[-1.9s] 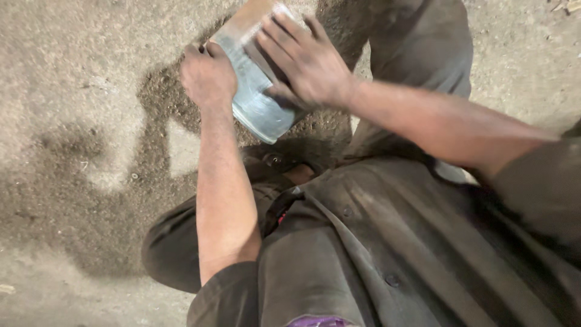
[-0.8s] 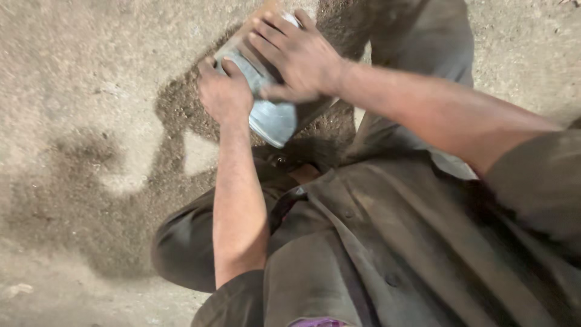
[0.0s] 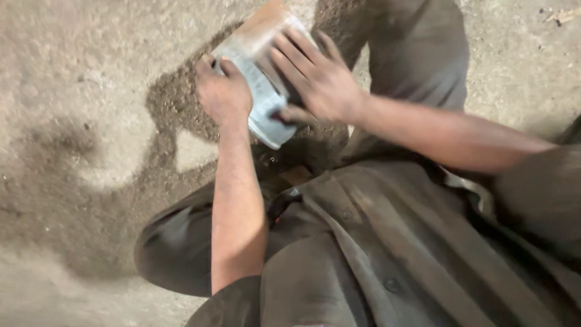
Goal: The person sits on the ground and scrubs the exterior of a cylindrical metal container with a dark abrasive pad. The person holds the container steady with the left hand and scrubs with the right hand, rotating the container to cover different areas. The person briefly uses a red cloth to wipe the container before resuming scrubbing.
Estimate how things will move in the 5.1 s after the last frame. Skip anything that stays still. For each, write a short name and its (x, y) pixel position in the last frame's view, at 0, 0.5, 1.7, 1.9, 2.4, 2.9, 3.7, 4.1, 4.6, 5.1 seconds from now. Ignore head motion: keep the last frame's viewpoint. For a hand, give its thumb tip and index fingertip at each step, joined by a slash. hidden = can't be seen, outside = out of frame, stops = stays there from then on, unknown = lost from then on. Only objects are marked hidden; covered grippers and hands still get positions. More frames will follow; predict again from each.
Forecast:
cylindrical metal container: (271, 74) (266, 75) (266, 75) (264, 70) (258, 66) (262, 64) (265, 67) (264, 65) (265, 64) (271, 69)
dark brown abrasive pad: (281, 74) (265, 48) (275, 61) (266, 50) (271, 67) (279, 67) (254, 20) (286, 63) (294, 61) (284, 55)
left hand: (223, 59)/(209, 59) (217, 60)/(207, 58) (225, 75)/(215, 65) (225, 78)/(214, 68) (229, 81)/(218, 71) (231, 80)/(221, 71) (232, 85)/(226, 78) (234, 84)/(227, 76) (234, 83)/(229, 76) (237, 84)/(232, 79)
right hand: (281, 111)/(279, 52) (265, 85)/(267, 24) (268, 90)/(269, 29) (259, 85)/(264, 33) (269, 103)/(266, 40) (278, 103)/(272, 40) (246, 49)/(258, 12) (286, 102)/(283, 35) (291, 96)/(293, 33) (281, 84)/(280, 27)

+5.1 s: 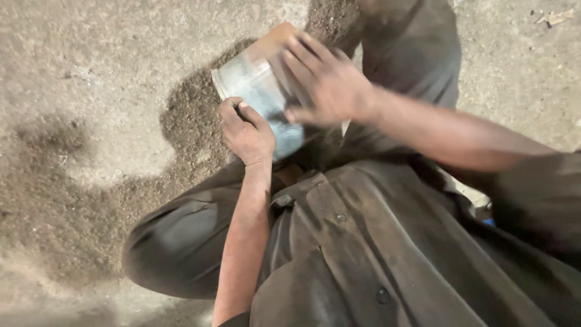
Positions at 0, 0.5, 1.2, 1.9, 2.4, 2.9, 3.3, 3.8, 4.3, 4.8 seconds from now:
dark brown abrasive pad: (290, 78) (269, 48) (303, 91) (290, 78) (298, 88) (304, 96) (266, 51) (266, 50) (264, 35) (405, 3)
right hand: (287, 106)/(287, 51) (260, 78)/(274, 39) (302, 135)/(303, 73) (287, 121)/(291, 61) (297, 133)/(296, 70) (305, 141)/(302, 79) (261, 87)/(266, 34) (261, 83)/(266, 31) (262, 60)/(268, 31) (317, 39)/outside

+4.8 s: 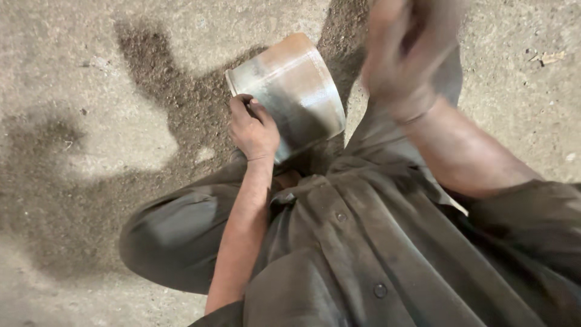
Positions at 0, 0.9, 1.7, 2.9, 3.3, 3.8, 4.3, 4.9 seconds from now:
cylindrical metal container: (287, 97) (287, 103) (302, 104) (312, 92) (306, 91) (289, 112) (293, 109) (302, 108)
dark brown abrasive pad: (418, 32) (322, 57) (336, 59) (354, 60) (350, 55) (366, 56) (319, 97) (356, 70)
red cloth: hidden (262, 291) (284, 157) (323, 44) (325, 92) (247, 68) (253, 84) (257, 82)
left hand: (255, 102)/(248, 98) (249, 111)/(236, 103) (289, 162)/(274, 150) (335, 63)/(321, 40) (342, 128)/(342, 91) (255, 72)/(245, 73) (258, 92)/(240, 84) (263, 93)/(250, 90)
right hand: (335, 55)/(347, 2) (314, 62)/(322, 52) (341, 66)/(342, 53) (356, 66)/(355, 50) (365, 57)/(352, 50) (393, 56)/(378, 44) (321, 138)/(319, 103) (352, 93)/(353, 53)

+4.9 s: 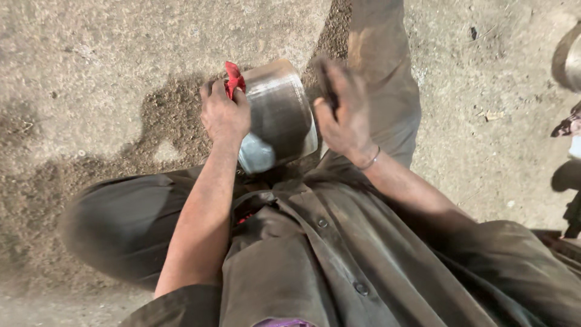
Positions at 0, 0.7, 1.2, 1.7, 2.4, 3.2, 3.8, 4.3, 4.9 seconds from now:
dark brown abrasive pad: (327, 84) (303, 96) (299, 102) (293, 98) (286, 90) (290, 108) (292, 82) (294, 83) (274, 78)
red cloth: (234, 80) (235, 80) (237, 80) (235, 78) (236, 78) (235, 77) (238, 91) (241, 98) (250, 104)
left hand: (238, 91)/(226, 86) (238, 90)/(227, 86) (239, 90)/(228, 86) (238, 89)/(227, 86) (237, 87)/(227, 85) (236, 88)/(226, 84) (241, 101)/(221, 83) (244, 109)/(231, 98) (250, 114)/(243, 101)
right hand: (321, 104)/(327, 68) (317, 100)/(310, 72) (317, 102)/(301, 78) (291, 108)/(292, 88) (268, 122)/(274, 83) (273, 143)/(286, 93) (267, 115)/(285, 74) (271, 116)/(288, 73) (263, 94)/(279, 69)

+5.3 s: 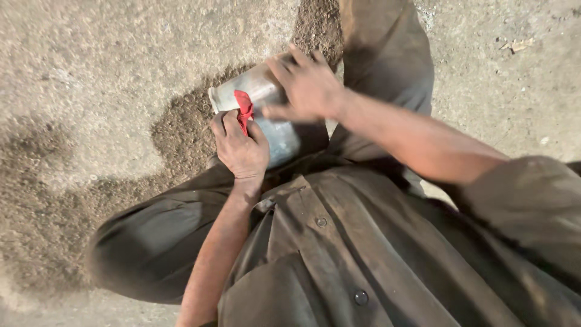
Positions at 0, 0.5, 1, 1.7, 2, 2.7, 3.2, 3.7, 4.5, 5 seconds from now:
cylindrical metal container: (270, 113) (268, 110) (274, 121) (273, 121) (272, 118) (274, 120) (276, 126) (278, 123) stops
dark brown abrasive pad: (287, 76) (285, 72) (304, 91) (294, 80) (303, 111) (296, 74) (292, 83) (292, 84) (307, 123) (313, 126)
red cloth: (244, 109) (244, 109) (256, 111) (249, 106) (250, 105) (247, 94) (251, 86) (248, 74) (242, 63) (239, 61)
left hand: (248, 121)/(236, 109) (248, 120)/(237, 108) (253, 122)/(247, 112) (248, 119)/(242, 109) (249, 118)/(243, 108) (248, 109)/(241, 100) (252, 96)/(242, 88) (248, 88)/(235, 77) (245, 78)/(231, 74) (239, 78)/(227, 75)
right hand: (270, 115)/(277, 59) (268, 105)/(281, 63) (290, 120)/(298, 74) (278, 103)/(290, 72) (293, 143)/(297, 89) (278, 94)/(294, 58) (274, 101)/(292, 66) (274, 102)/(291, 58) (291, 173)/(298, 119) (294, 174)/(302, 119)

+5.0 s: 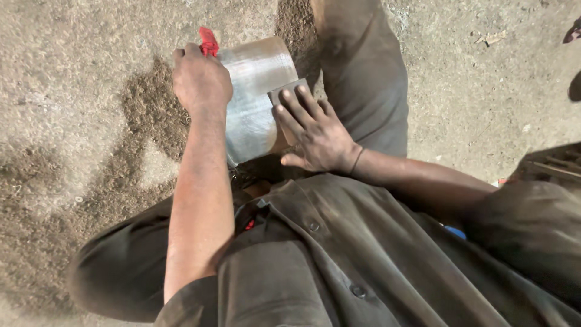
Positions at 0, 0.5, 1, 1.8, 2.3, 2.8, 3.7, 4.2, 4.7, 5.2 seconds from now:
dark brown abrasive pad: (289, 102) (293, 85) (298, 80) (280, 58) (277, 61) (279, 60) (281, 67) (282, 66) (277, 72) (278, 72)
red cloth: (209, 43) (207, 47) (214, 56) (224, 65) (222, 73) (216, 74) stops
left hand: (211, 61)/(198, 59) (212, 65)/(199, 63) (218, 73)/(197, 57) (225, 83)/(214, 71) (224, 87)/(209, 70) (220, 86)/(195, 63) (219, 86)/(201, 69) (220, 88)/(204, 72) stops
right hand: (275, 152)/(277, 95) (277, 140)/(281, 76) (274, 126)/(284, 64) (258, 84)/(279, 52) (257, 86)/(275, 51) (258, 82)/(279, 56) (262, 95)/(282, 59) (266, 98)/(282, 53) (261, 99)/(272, 61) (268, 102)/(272, 55)

